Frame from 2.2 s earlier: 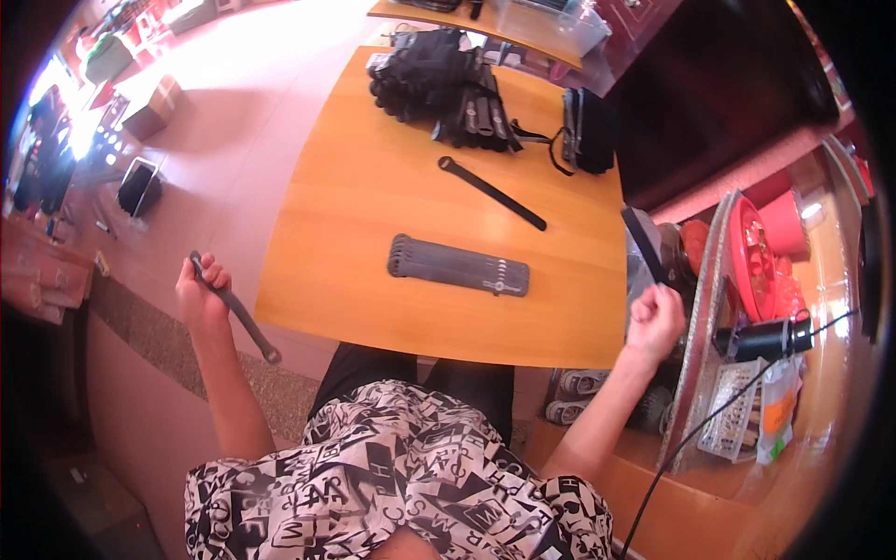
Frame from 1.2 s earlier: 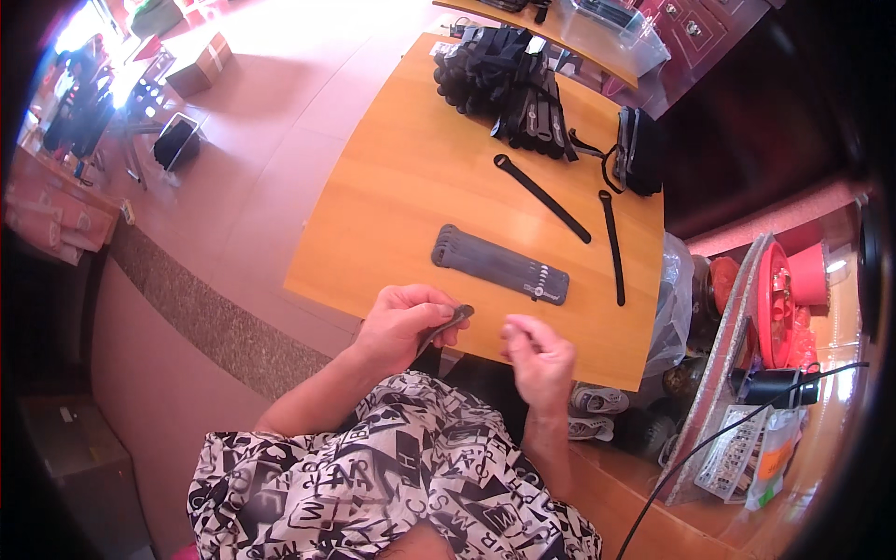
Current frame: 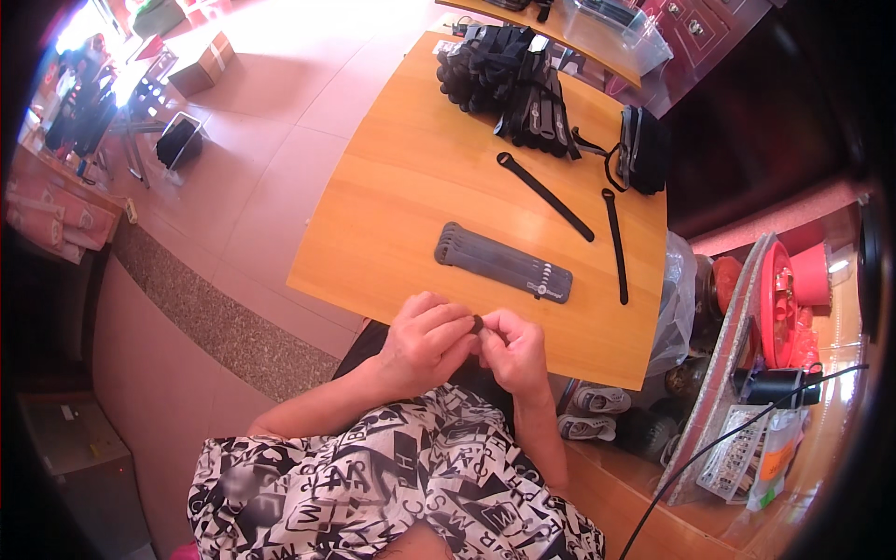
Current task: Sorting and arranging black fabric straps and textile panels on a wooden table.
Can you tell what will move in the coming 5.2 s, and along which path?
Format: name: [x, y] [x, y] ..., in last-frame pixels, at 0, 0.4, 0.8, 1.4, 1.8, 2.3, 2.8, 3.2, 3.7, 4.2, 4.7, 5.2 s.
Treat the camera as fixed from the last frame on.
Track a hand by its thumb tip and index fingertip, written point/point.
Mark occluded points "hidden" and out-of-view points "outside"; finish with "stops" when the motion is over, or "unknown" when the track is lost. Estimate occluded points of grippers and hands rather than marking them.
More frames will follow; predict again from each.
black hook-and-loop strap: [473, 326] [471, 327] [472, 324] [462, 315] [450, 317] [242, 162] [413, 152] [343, 43] [395, 157] stops
black hook-and-loop strap: [476, 326] [472, 327] [473, 324] [463, 315] [453, 317] [653, 316] [620, 310] [607, 311] [583, 326] [517, 343] [505, 314] [498, 292]
left hand: [467, 340]/[475, 320] [461, 341]/[464, 332] [455, 336]/[464, 331] [449, 317]/[451, 317] [441, 314]/[443, 316] [195, 148]/[198, 151] [406, 191]/[423, 184] [315, 63]/[322, 48] [393, 200]/[400, 185] [448, 293]/[454, 304] [437, 302]/[444, 290] [434, 275]/[434, 269]
right hand: [481, 329]/[472, 329] [474, 336]/[471, 332] [472, 325]/[468, 332] [463, 317]/[458, 329] [453, 323]/[458, 335] [692, 387]/[679, 383] [670, 391]/[670, 369] [666, 381]/[666, 359] [646, 391]/[645, 375] [587, 375]/[592, 361] [571, 339]/[568, 324] [564, 314]/[565, 305]

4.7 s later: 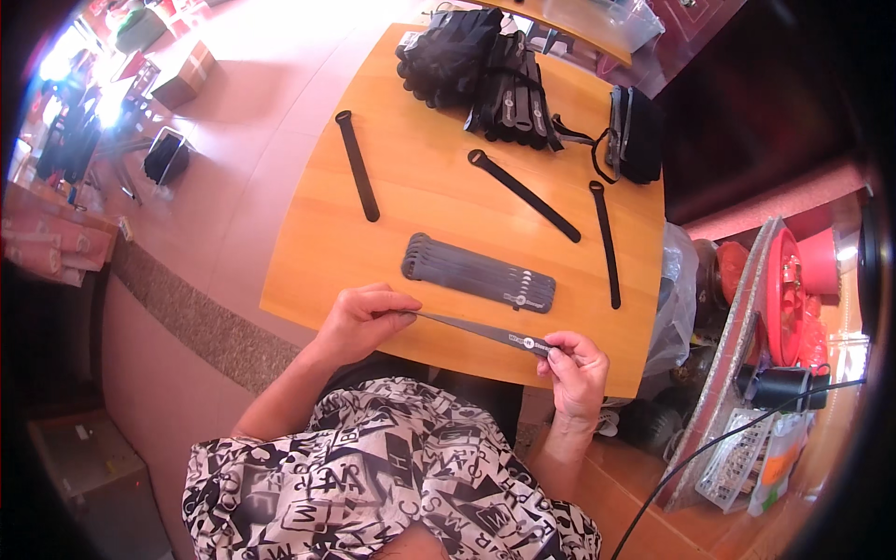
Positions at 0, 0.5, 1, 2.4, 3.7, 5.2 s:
black hook-and-loop strap: [608, 244] [608, 244] [608, 244] [608, 244] [608, 244] [567, 287]
black hook-and-loop strap: [480, 329] [473, 303] [476, 293] stops
left hand: [407, 320]/[414, 307] [405, 290]/[405, 282] [409, 275]/[403, 271] [402, 273]/[398, 269] [391, 270]/[377, 256] [420, 339]/[422, 313]
right hand: [553, 353]/[551, 336] [549, 323]/[549, 313] [549, 314]/[549, 311] [545, 312]/[547, 313] [547, 312]/[559, 309] [580, 325]/[583, 326]

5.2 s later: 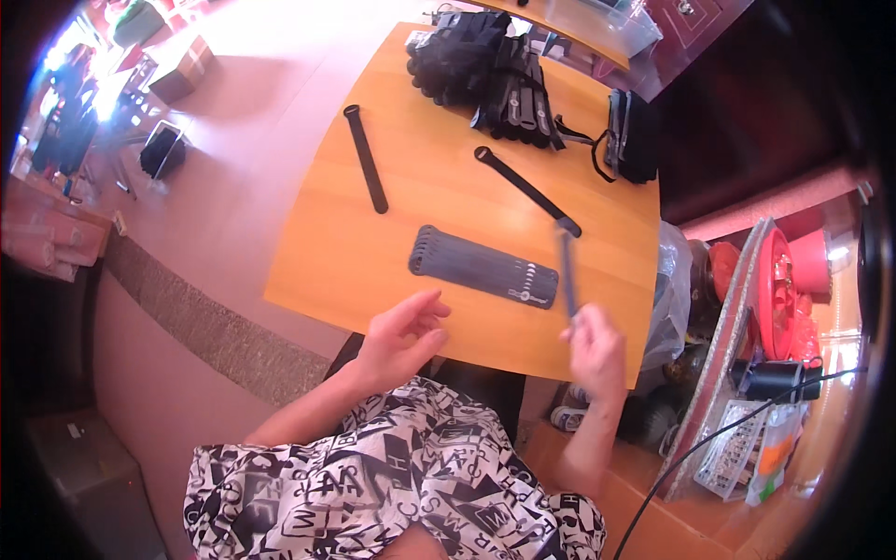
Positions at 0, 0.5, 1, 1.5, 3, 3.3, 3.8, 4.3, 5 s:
black hook-and-loop strap: [570, 280] [446, 337] [473, 303] [479, 290] stops
left hand: [429, 329]/[432, 303] [399, 311]/[411, 305] [397, 285]/[401, 285] [406, 271]/[404, 267] stops
right hand: [582, 316]/[585, 317] [487, 363]/[492, 358] [545, 330]/[541, 328] [549, 314]/[550, 318] stops

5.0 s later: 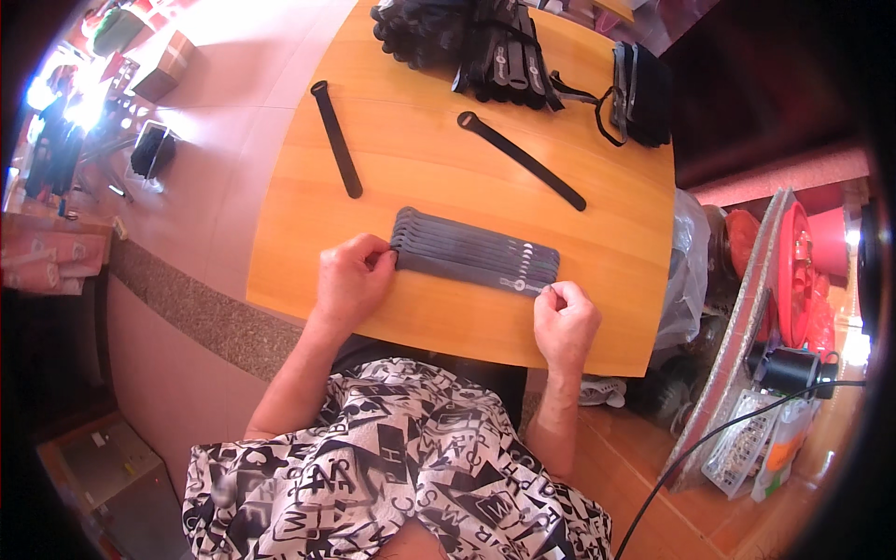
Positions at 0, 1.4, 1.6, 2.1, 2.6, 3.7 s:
black hook-and-loop strap: [469, 272] [470, 273] [469, 274] [470, 267] [488, 288] [488, 288]
right hand: [548, 293]/[551, 297] [548, 293]/[556, 303] [549, 289]/[557, 302] [554, 280]/[562, 288] [428, 227]/[436, 200] [533, 175]/[542, 160]

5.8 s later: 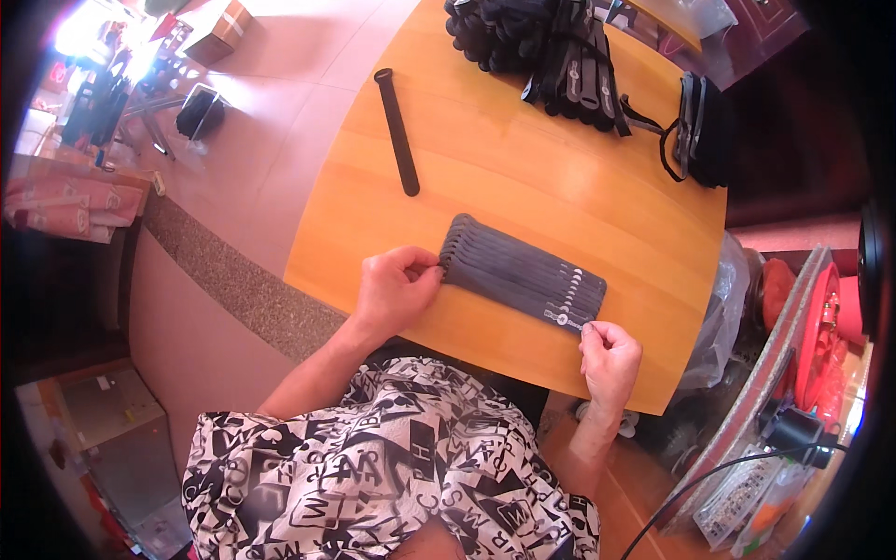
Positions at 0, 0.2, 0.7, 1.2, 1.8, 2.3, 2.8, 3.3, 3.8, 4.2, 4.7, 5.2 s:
black hook-and-loop strap: [398, 132] [398, 132] [398, 132] [398, 132] [398, 132] [398, 132] [398, 132] [398, 132] [398, 132] [393, 123] [378, 143] [354, 182]
left hand: [438, 269]/[436, 266] [437, 269]/[434, 267] [438, 267]/[435, 266] [431, 266]/[429, 265] [436, 266]/[434, 263] [436, 265]/[434, 262] [434, 266]/[412, 264] [485, 256]/[477, 201] [499, 261]/[503, 225] [417, 150]/[394, 144] [378, 181]/[370, 174] [361, 217]/[365, 216]
right hand: [589, 327]/[584, 330] [588, 327]/[586, 329] [588, 328]/[587, 332] [585, 323]/[585, 328] [587, 322]/[588, 329] [588, 323]/[589, 328] [582, 318]/[593, 328] [501, 269]/[510, 244] [557, 295]/[589, 258] [538, 349]/[558, 317] [449, 360]/[453, 338] [427, 366]/[433, 344]

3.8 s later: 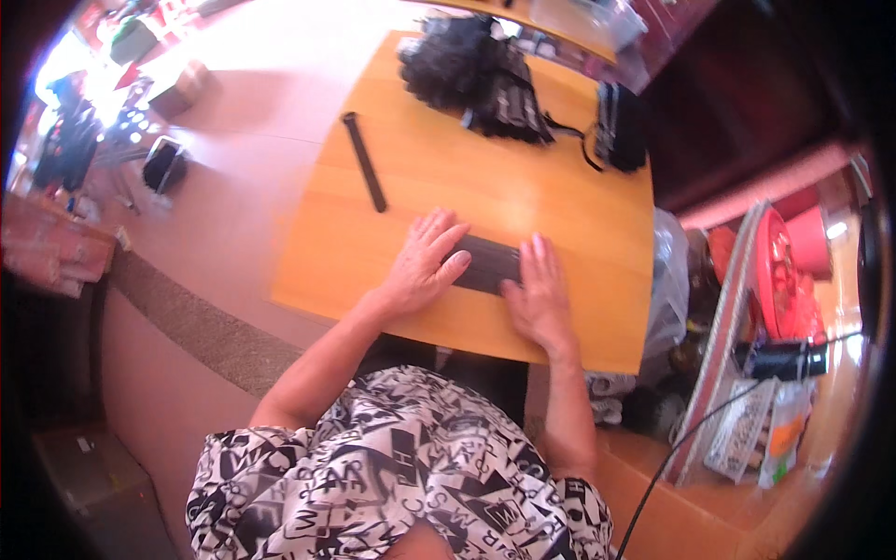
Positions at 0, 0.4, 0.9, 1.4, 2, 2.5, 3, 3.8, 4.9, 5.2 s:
black hook-and-loop strap: [364, 161] [361, 156] [349, 174] [335, 204] [436, 320] [473, 306] [478, 297] [477, 294] stops
left hand: [460, 255]/[459, 228] [381, 178]/[362, 176] [350, 208]/[343, 203] [340, 236]/[343, 235] [380, 292]/[389, 282] [406, 297]/[408, 287] [412, 289]/[416, 286] [409, 278]/[406, 278] stops
right hand: [514, 281]/[535, 245] [506, 319]/[517, 288] [431, 345]/[432, 324] [413, 354]/[415, 333] [498, 346]/[486, 340] [543, 324]/[541, 321] [550, 312]/[549, 310] [548, 308]/[548, 308] stops

